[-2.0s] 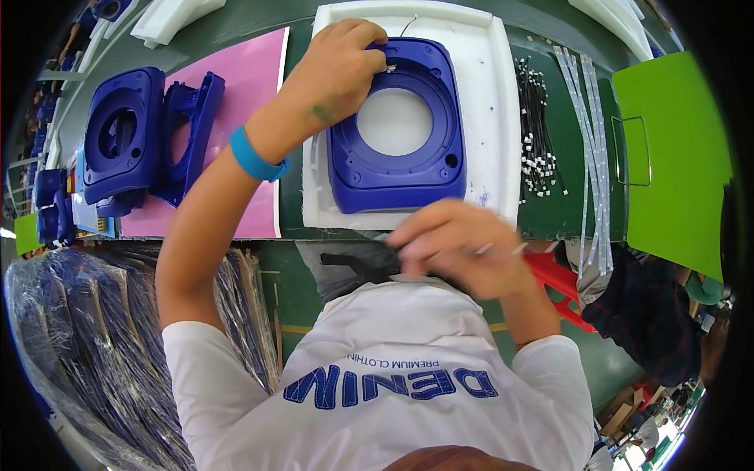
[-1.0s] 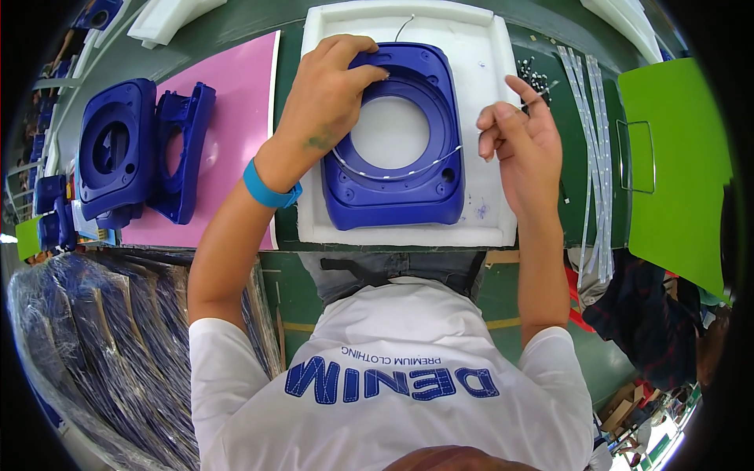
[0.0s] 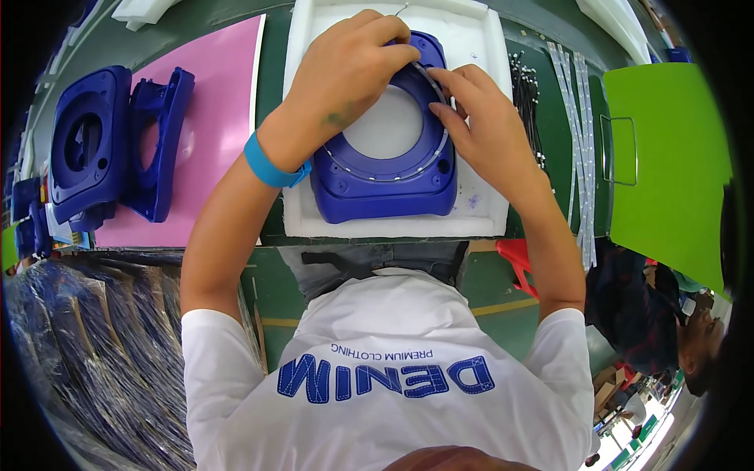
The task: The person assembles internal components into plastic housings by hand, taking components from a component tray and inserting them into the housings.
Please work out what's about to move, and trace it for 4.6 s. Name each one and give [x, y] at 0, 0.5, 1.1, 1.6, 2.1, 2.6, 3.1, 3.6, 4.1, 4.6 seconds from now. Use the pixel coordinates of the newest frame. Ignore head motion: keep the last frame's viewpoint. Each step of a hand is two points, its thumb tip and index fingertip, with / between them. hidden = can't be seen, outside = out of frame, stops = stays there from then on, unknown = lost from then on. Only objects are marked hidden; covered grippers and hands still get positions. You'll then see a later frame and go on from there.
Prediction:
blue plastic housing: [383, 127] [383, 127] [383, 127] [381, 121] outside outside outside stops
blue plastic housing: [157, 144] [157, 144] [157, 144] [157, 144] [157, 144] [157, 138] [204, 128] [327, 59] [395, 114] [390, 122]
white LED strip: [386, 179] [384, 177] [385, 176] [384, 179] outside hidden hidden hidden hidden hidden
black wire with white connectors: [399, 12] [399, 12] [399, 12] [399, 12] outside hidden hidden hidden hidden hidden
left hand: [393, 62]/[411, 54] [400, 83]/[412, 72] [397, 63]/[412, 38] [374, 189]/[355, 173] [291, 165]/[288, 147] [191, 166]/[171, 129] [241, 166]/[220, 112] [206, 81]/[258, 55] [380, 200]/[399, 131] [377, 223]/[394, 171]
right hand: [435, 109]/[432, 80] [440, 110]/[440, 99] [445, 121]/[441, 106] [409, 203]/[429, 166] [430, 22]/outside outside [455, 119]/[446, 80] [474, 134]/[463, 91] [483, 161]/[497, 123] [529, 124]/[532, 129]

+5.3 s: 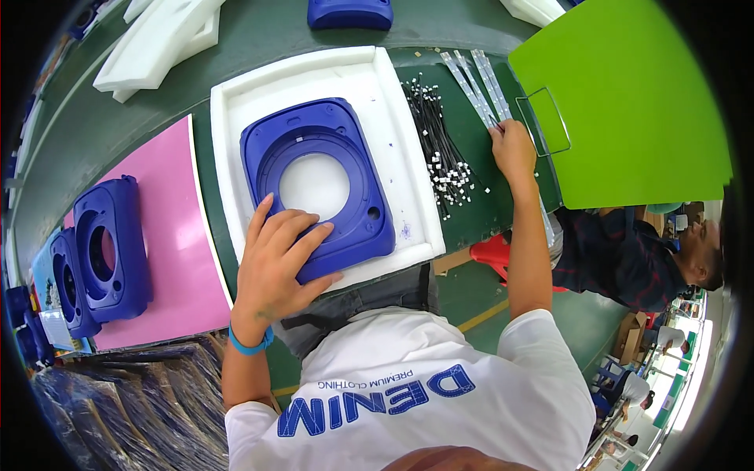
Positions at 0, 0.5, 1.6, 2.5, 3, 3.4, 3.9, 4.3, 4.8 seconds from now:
white LED strip: [509, 159] [502, 163] [364, 221] [242, 271] [296, 233] [294, 238] [277, 301] [254, 312] [229, 323]
black wire with white connectors: hidden hidden [369, 250] [309, 193] [314, 215] [311, 212] [309, 214] [277, 183] [315, 178]
right hand: [492, 129]/[501, 130] [488, 135]/[495, 134] [381, 233]/[385, 227] [321, 198]/[333, 204] [318, 214]/[310, 204] [313, 209]/[307, 206] [310, 211]/[308, 213] [348, 170]/[341, 165] [313, 133]/[306, 131]

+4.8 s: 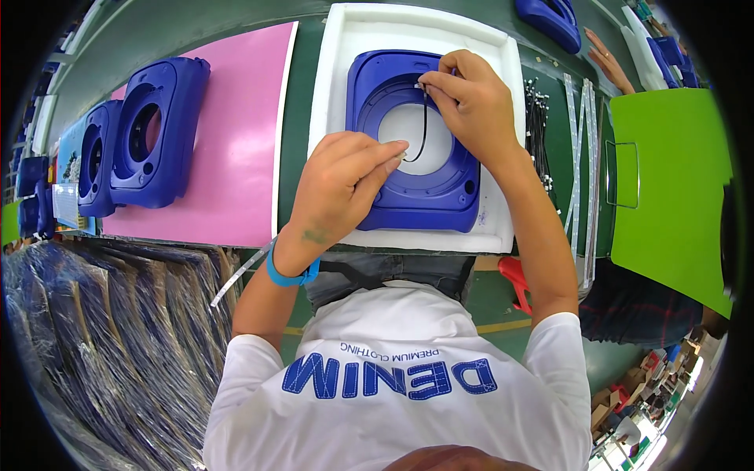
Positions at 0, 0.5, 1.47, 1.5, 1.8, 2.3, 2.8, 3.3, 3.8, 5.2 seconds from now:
white LED strip: [273, 245] [272, 244] [406, 97] [406, 98] [308, 220] [355, 232] [448, 194] [425, 188] [409, 190] [409, 195]
black wire with white connectors: [425, 130] [423, 133] [428, 41] [428, 42] [432, 40] [434, 42] [432, 40] stops
left hand: [392, 163]/[403, 146] [395, 164]/[404, 147] [397, 97]/[404, 87] [398, 99]/[405, 90] [390, 96]/[399, 91] [394, 95]/[401, 82] [401, 89]/[407, 82] [412, 85]/[418, 56] [411, 84]/[411, 55] [433, 104]/[441, 97]
right hand: [431, 87]/[425, 83] [431, 99]/[426, 91] [442, 14]/[445, 6] [441, 20]/[448, 13] [374, 230]/[357, 208] [367, 330]/[354, 302] [526, 199]/[521, 176] [501, 145]/[492, 125] [484, 128]/[487, 101] [465, 150]/[471, 136]

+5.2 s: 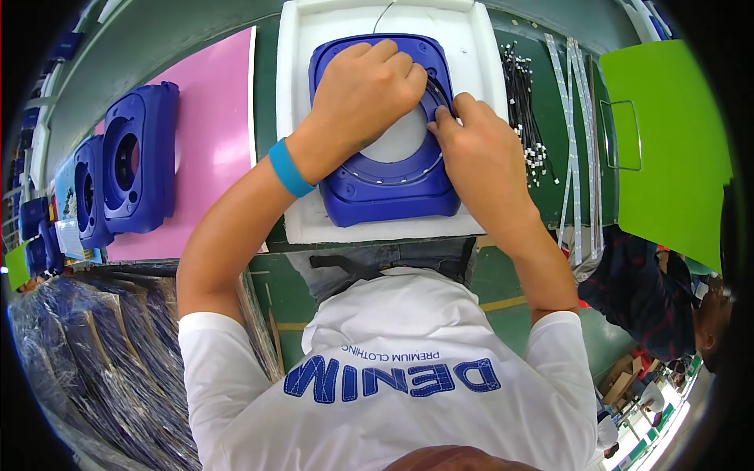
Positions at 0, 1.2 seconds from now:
blue plastic housing: [384, 130] [392, 67]
white LED strip: [389, 183] [385, 132]
left hand: [401, 85]/[409, 77] [278, 90]/[284, 78]
right hand: [443, 128]/[447, 113] [429, 186]/[425, 127]

